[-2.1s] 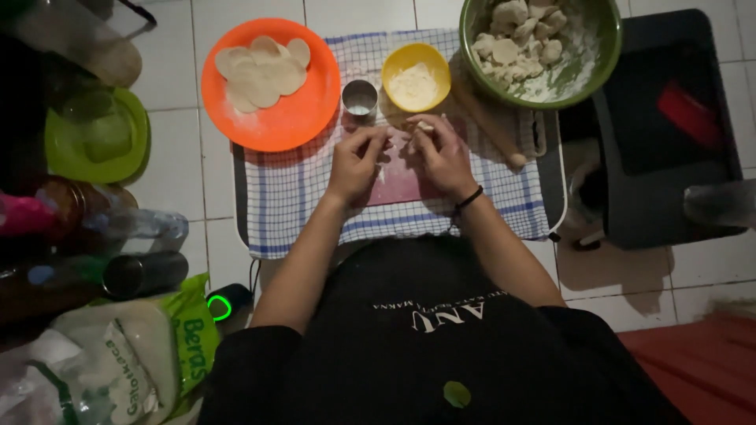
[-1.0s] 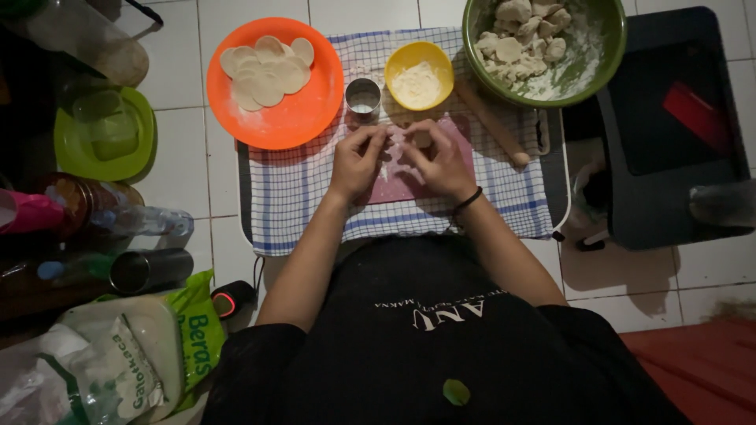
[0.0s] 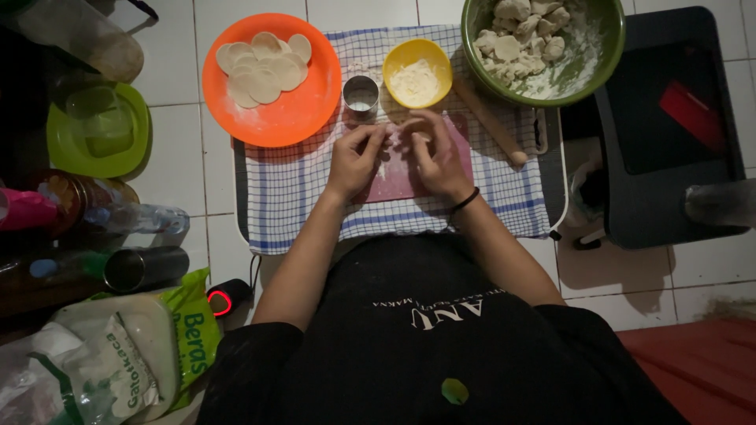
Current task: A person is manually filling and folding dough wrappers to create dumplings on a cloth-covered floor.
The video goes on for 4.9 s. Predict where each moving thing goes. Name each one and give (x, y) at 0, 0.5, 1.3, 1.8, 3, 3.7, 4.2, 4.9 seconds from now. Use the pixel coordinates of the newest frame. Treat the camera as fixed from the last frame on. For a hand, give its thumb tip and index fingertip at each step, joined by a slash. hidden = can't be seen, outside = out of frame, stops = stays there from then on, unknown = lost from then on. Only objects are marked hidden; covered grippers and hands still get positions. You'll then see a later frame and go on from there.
small piece of white dough: (423, 137) (421, 140) (432, 128) (422, 136) (402, 141) hidden hidden (417, 137)
right hand: (412, 137)/(408, 113) (417, 136)/(409, 114) (420, 128)/(433, 105) (410, 132)/(416, 104) (391, 147)/(392, 130) (416, 136)/(405, 113) (435, 124)/(423, 162) (404, 135)/(400, 123)

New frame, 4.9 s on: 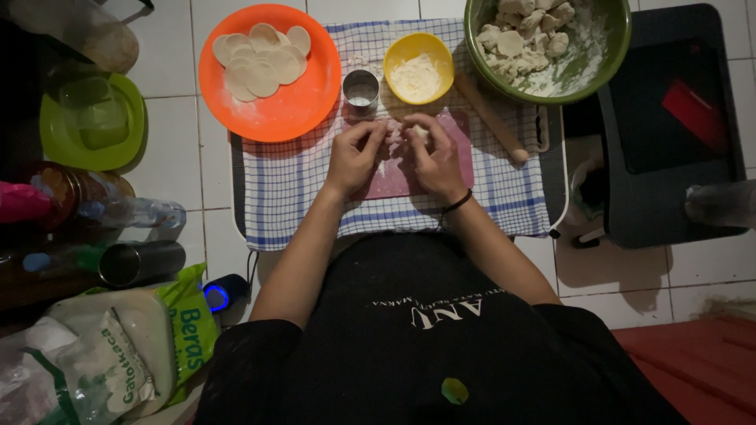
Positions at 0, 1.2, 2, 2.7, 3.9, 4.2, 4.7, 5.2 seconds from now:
right hand: (406, 132)/(402, 119) (392, 143)/(402, 119) (416, 130)/(407, 113) (432, 130)/(430, 166) (426, 135)/(419, 152) (426, 135)/(425, 173) (407, 132)/(405, 118) (409, 138)/(397, 127)

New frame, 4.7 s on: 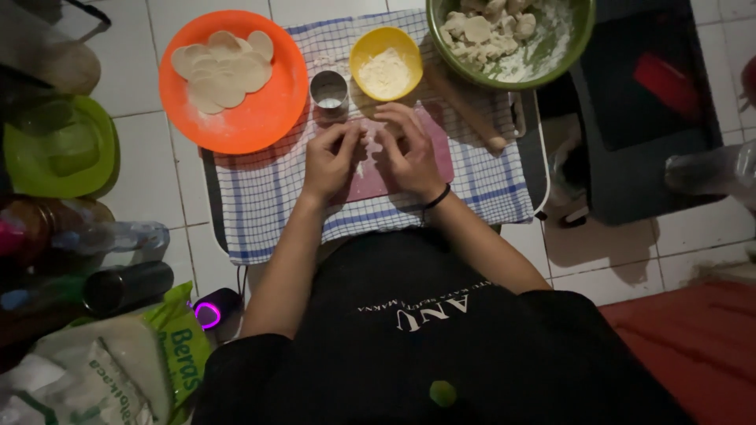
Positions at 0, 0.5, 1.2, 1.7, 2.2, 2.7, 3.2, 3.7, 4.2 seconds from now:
small piece of white dough: (393, 131) (389, 136) (392, 133) hidden hidden hidden (420, 119) (412, 110) (391, 128)
right hand: (379, 130)/(375, 117) (382, 136)/(368, 126) (395, 127)/(376, 119) (381, 137)/(372, 106) (373, 140)/(374, 151) (398, 126)/(406, 106) (418, 130)/(416, 104) (415, 123)/(411, 112) (389, 165)/(386, 151)

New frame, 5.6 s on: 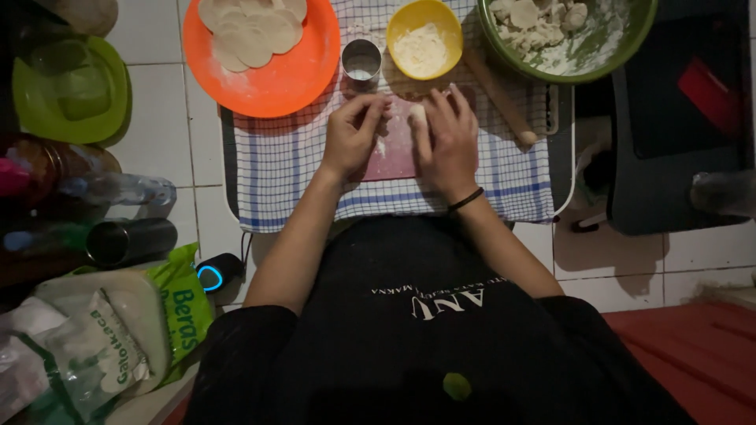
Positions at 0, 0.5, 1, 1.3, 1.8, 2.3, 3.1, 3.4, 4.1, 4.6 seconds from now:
small piece of white dough: (417, 114) (416, 121) (416, 127) (416, 126) (427, 124) (430, 124) (430, 129) (430, 131) (409, 99) hidden
right hand: (410, 121)/(418, 102) (414, 118)/(412, 100) (400, 128)/(400, 111) (399, 125)/(395, 111) (425, 120)/(415, 122) (417, 122)/(414, 98) (429, 130)/(430, 170) (417, 129)/(413, 135) (406, 107)/(407, 89) (410, 41)/(410, 36)

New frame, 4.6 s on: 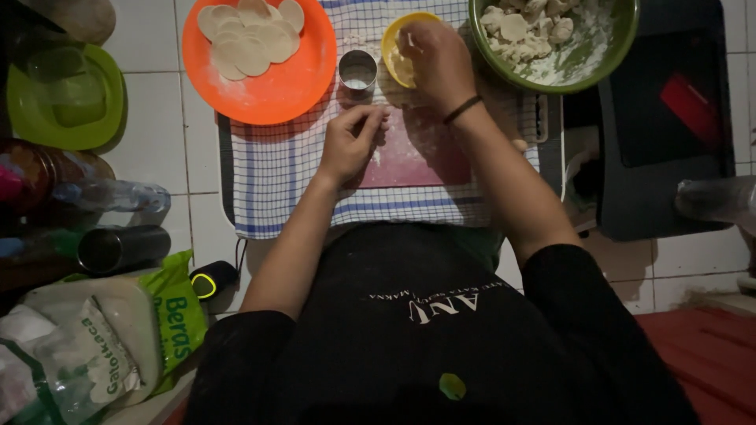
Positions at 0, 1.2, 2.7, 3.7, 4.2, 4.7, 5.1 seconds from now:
right hand: (406, 49)/(406, 45) (418, 54)/(408, 33) (398, 132)/(384, 118) (405, 141)/(400, 126) (403, 140)/(407, 126) (395, 142)/(402, 141) (397, 140)/(405, 144)

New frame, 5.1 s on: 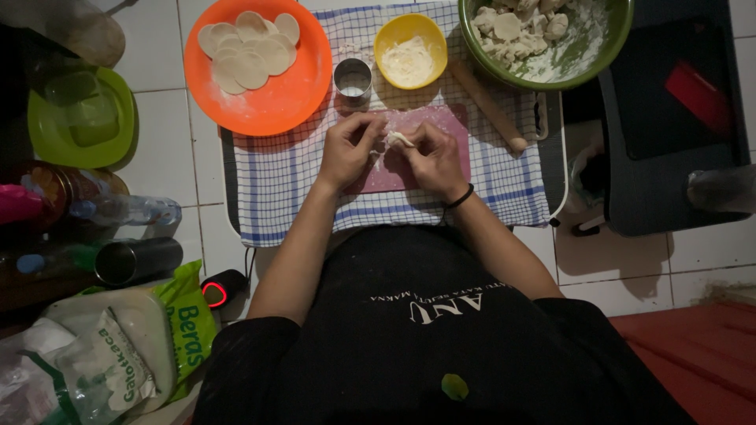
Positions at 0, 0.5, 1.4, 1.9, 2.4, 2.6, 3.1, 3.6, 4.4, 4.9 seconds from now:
left hand: (381, 122)/(387, 125) (381, 121)/(387, 124) (383, 123)/(389, 126) (384, 124)/(387, 125) (395, 144)/(395, 133) (397, 145)/(396, 133) (397, 144)/(395, 133) (396, 143)/(394, 132) (397, 146)/(394, 136) (385, 142)/(390, 137)

